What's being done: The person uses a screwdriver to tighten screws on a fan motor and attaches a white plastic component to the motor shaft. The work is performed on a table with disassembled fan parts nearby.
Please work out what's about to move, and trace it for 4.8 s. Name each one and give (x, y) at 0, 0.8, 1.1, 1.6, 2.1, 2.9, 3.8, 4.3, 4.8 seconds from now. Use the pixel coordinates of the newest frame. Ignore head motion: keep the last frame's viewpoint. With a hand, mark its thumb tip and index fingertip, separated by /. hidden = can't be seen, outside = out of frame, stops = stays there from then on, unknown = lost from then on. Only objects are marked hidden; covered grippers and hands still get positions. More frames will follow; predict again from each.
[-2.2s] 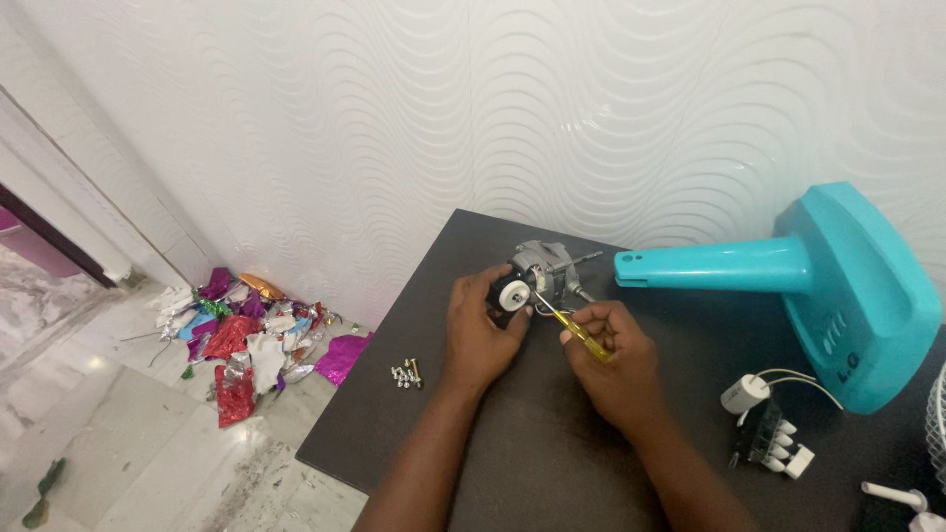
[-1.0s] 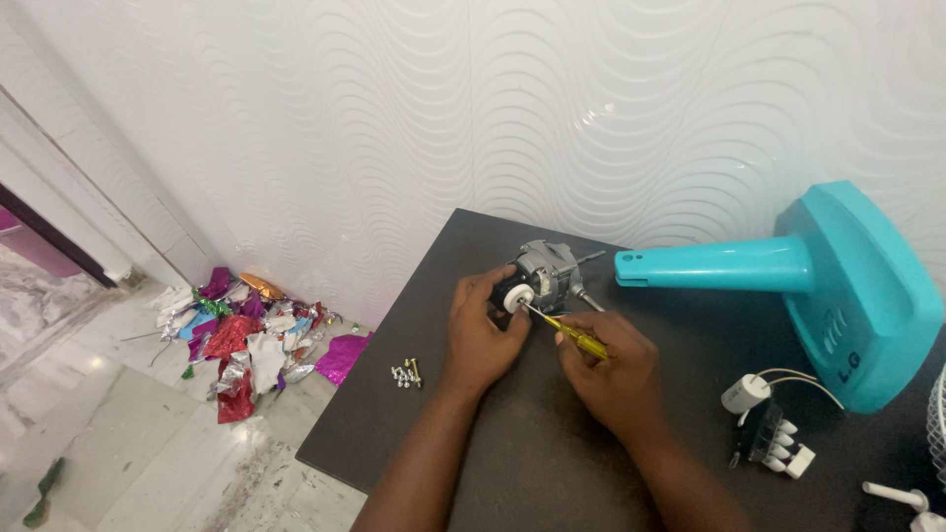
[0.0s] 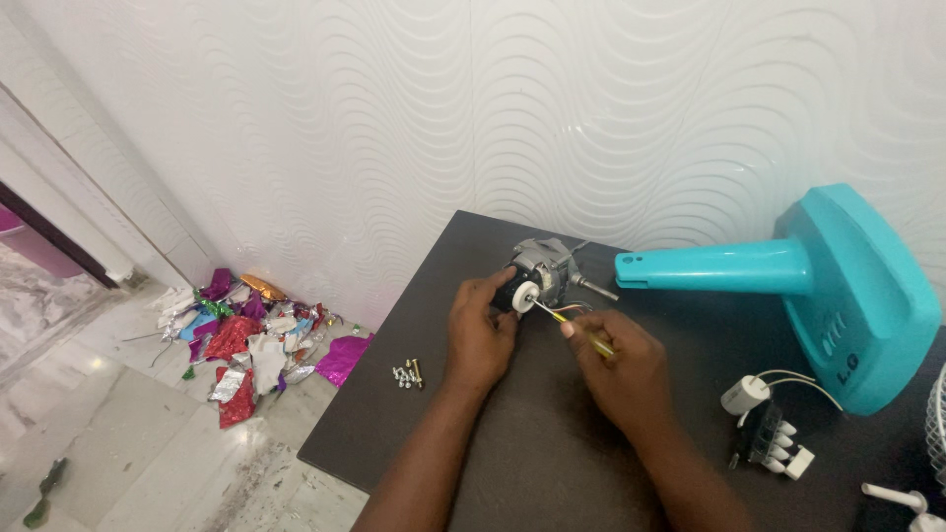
left hand: (514, 316)/(509, 268) (514, 313)/(509, 266) (513, 314)/(509, 268) (510, 318)/(509, 268) (510, 317)/(510, 268) (510, 318)/(512, 267) (514, 298)/(513, 269) (509, 299)/(512, 268) (516, 291)/(513, 275)

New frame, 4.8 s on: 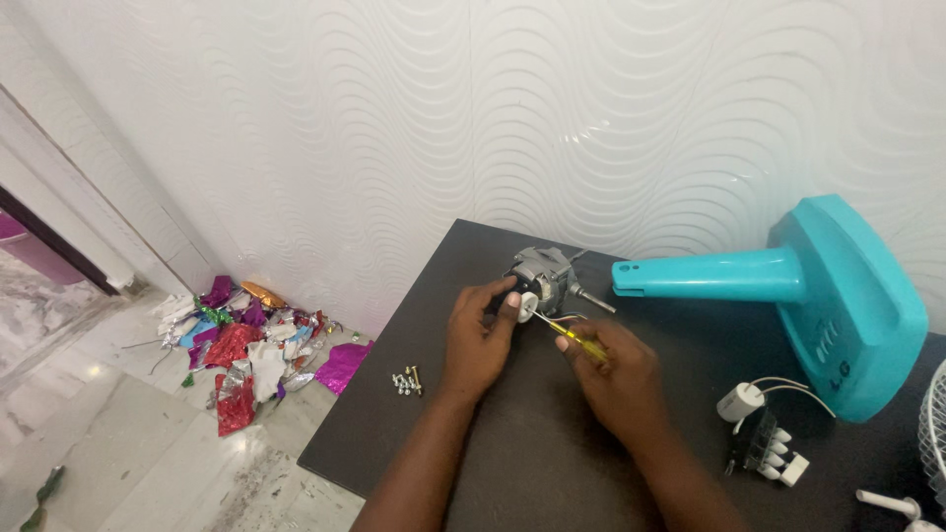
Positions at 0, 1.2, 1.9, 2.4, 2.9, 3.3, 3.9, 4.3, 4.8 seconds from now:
left hand: (515, 299)/(511, 282) (509, 308)/(504, 297) (511, 303)/(505, 291) (510, 305)/(505, 294) (511, 304)/(507, 291) (510, 302)/(505, 290) (499, 288)/(493, 275) (508, 294)/(505, 285) (509, 296)/(505, 288)

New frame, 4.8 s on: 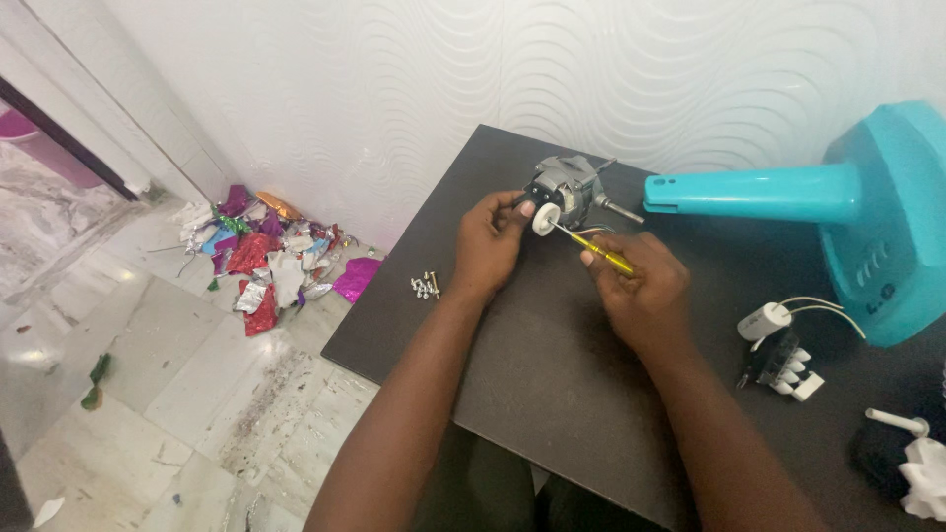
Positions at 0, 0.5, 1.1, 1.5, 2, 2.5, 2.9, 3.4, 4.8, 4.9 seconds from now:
left hand: (530, 208)/(525, 201) (532, 207)/(527, 198) (529, 218)/(530, 195) (523, 219)/(531, 194) (524, 228)/(528, 198) (523, 223)/(529, 194) (531, 202)/(531, 195) stops

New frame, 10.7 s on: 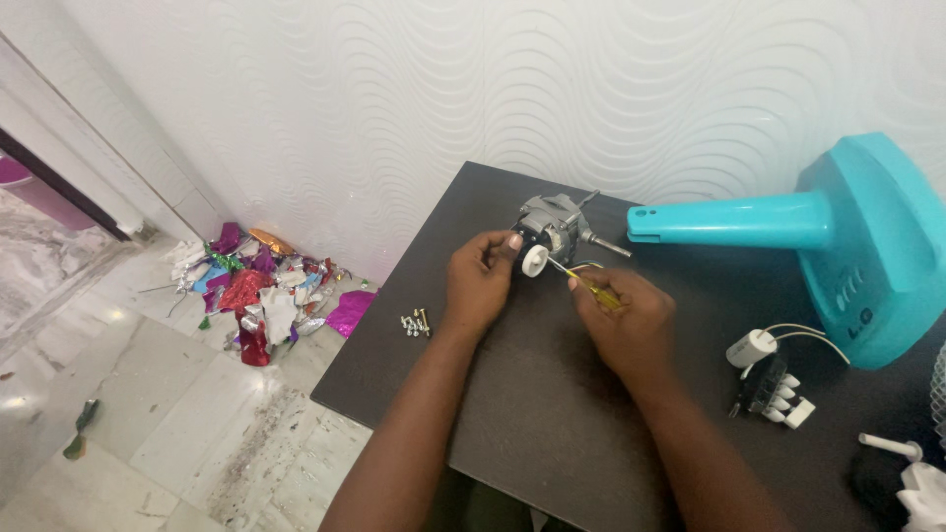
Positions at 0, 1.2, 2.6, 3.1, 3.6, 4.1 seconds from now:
grey metal fan motor with black gearbox and white wheel: (550, 229) (559, 236) (527, 230) (532, 241) stops
yellow-handled screwdriver: (584, 282) (617, 276) (618, 270) (609, 272) (607, 274) (612, 281)
left hand: (517, 240)/(515, 238) (530, 246)/(517, 255) (534, 249)/(506, 255) (533, 247)/(521, 275) (514, 239)/(482, 209) (539, 255)/(502, 231)
right hand: (575, 285)/(586, 275) (599, 268)/(609, 267) (603, 269)/(615, 270) (600, 270)/(611, 271) (596, 276)/(607, 277) (604, 291)/(620, 283)

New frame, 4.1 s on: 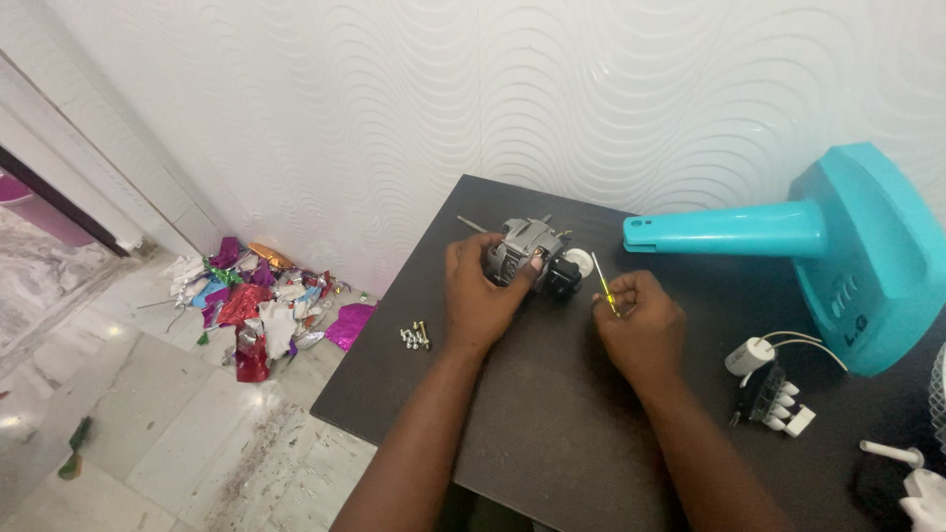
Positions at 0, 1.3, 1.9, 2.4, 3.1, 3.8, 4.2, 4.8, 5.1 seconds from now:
yellow-handled screwdriver: (608, 294) (608, 321) (642, 328) stops
black switch block with white push buttons: (774, 400) (774, 400) (774, 400) (774, 400) (774, 400) (774, 400) (774, 400) (777, 381) (773, 384)
left hand: (535, 266)/(498, 242) (548, 261)/(502, 256) (545, 262)/(500, 251) (631, 319)/(625, 305) (668, 324)/(671, 313) (691, 353)/(694, 341) (715, 378)/(722, 368) (745, 428)/(775, 405) (735, 405)/(758, 385)
right hand: (600, 300)/(615, 292) (612, 291)/(621, 298) (653, 332)/(650, 323) (664, 336)/(659, 322) (672, 336)/(658, 322) (701, 405)/(696, 389) (716, 421)/(718, 404) (789, 429)/(811, 403) (819, 434)/(833, 415)

